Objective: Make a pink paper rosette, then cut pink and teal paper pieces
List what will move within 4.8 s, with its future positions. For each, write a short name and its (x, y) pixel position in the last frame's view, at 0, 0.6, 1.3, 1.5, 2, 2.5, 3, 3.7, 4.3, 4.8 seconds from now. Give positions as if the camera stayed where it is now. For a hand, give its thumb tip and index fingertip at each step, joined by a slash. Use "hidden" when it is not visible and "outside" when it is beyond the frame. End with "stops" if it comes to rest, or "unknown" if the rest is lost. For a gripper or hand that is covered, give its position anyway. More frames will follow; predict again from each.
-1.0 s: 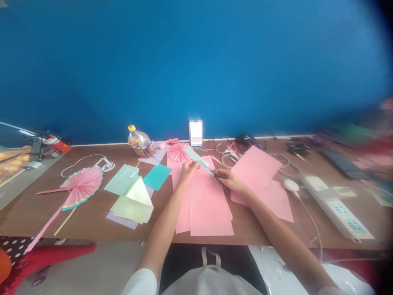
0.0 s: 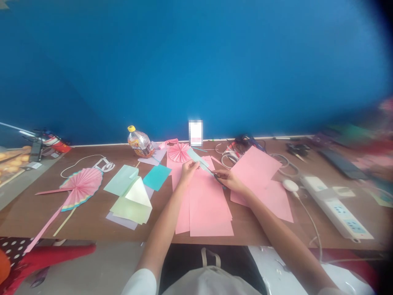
pale teal paper piece: (196, 157) (196, 158) (196, 159) (197, 159) (198, 160) (199, 161) (199, 161) (199, 161) (201, 163) (202, 164)

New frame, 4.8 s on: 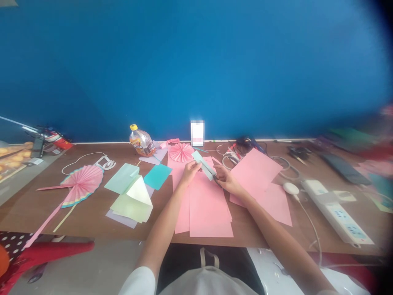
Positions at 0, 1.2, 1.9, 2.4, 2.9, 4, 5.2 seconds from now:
black-handled scissors: (213, 175) (213, 174) (213, 174) (213, 174) (212, 174) (212, 174) (222, 167)
pale teal paper piece: (203, 164) (204, 166) (204, 166) (205, 168) (205, 169) (206, 170) (162, 162)
left hand: (202, 164)/(203, 166) (201, 163)/(201, 167) (202, 163)/(202, 166) (200, 162)/(199, 165) (201, 164)/(202, 166) (201, 163)/(201, 167) (169, 146)/(168, 148)
right hand: (214, 180)/(213, 168) (215, 180)/(213, 169) (214, 180)/(213, 169) (215, 181)/(213, 169) (215, 180)/(213, 169) (214, 180)/(213, 168) (221, 172)/(222, 164)

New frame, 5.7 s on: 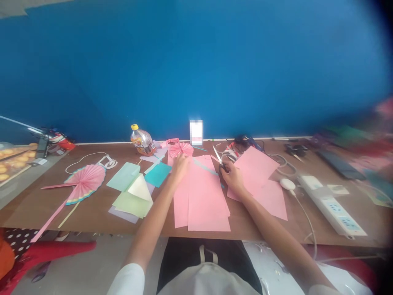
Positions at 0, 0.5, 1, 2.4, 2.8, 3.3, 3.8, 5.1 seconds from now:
black-handled scissors: (221, 163) (223, 163) (221, 166) (221, 168) (219, 169) (218, 172) (215, 173) (211, 172)
pale teal paper strip: (204, 167) (210, 170) (201, 165) (208, 172) (207, 176) (205, 173) (202, 169) (202, 166)
left hand: (187, 162)/(190, 159) (207, 170)/(207, 169) (202, 163)/(201, 164) (210, 175)/(208, 173) (212, 179)/(209, 178) (205, 173)/(204, 171) (199, 164)/(199, 167) (199, 165)/(200, 167)
right hand: (222, 168)/(222, 163) (223, 168)/(222, 163) (220, 170)/(219, 164) (218, 172)/(223, 158) (217, 173)/(219, 160) (215, 178)/(215, 165) (214, 179)/(213, 169) (214, 179)/(209, 172)

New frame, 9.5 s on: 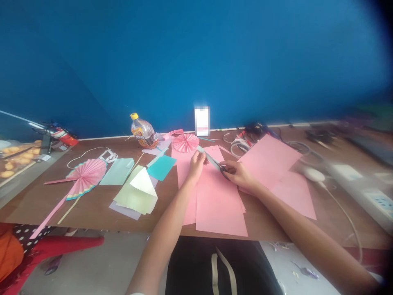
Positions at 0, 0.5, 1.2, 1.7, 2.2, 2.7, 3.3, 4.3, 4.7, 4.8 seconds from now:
black-handled scissors: (221, 167) (221, 167) (221, 165) (220, 165) (221, 166) (220, 166) (220, 164) (227, 162) stops
left hand: (205, 153)/(205, 158) (208, 153)/(207, 158) (209, 154)/(208, 158) (210, 155)/(209, 159) (211, 156)/(211, 159) (211, 156)/(213, 159) (213, 157)/(214, 160) (208, 154)/(207, 160) (209, 154)/(209, 159) (211, 155)/(210, 159)
right hand: (224, 172)/(218, 167) (223, 172)/(218, 166) (223, 171)/(218, 166) (223, 171)/(219, 166) (224, 171)/(219, 166) (222, 170)/(218, 166) (223, 168)/(219, 163) (225, 164)/(225, 157) stops

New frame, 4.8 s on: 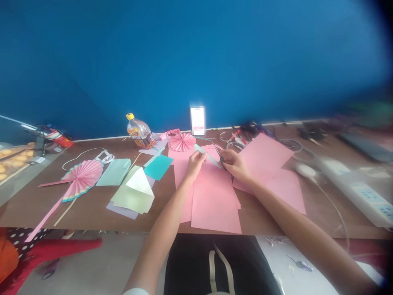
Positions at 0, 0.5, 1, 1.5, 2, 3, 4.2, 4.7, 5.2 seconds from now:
black-handled scissors: (221, 159) (226, 154) (227, 152) (231, 155) (229, 151) (222, 159) stops
pale teal paper strip: (207, 156) (202, 153) (202, 154) (202, 155) (203, 155) (204, 157) (192, 154) stops
left hand: (206, 153)/(206, 157) (201, 151)/(201, 156) (199, 150)/(201, 158) (199, 151)/(200, 158) (202, 153)/(202, 158) (203, 154)/(202, 158) (190, 152)/(191, 153) (193, 151)/(188, 146) (191, 152)/(190, 147)
right hand: (220, 163)/(220, 154) (225, 159)/(225, 154) (228, 158)/(229, 151) (234, 160)/(231, 159) (230, 157)/(230, 152) (227, 161)/(223, 159) (238, 158)/(233, 151) (237, 157)/(233, 152) (232, 154)/(228, 152)

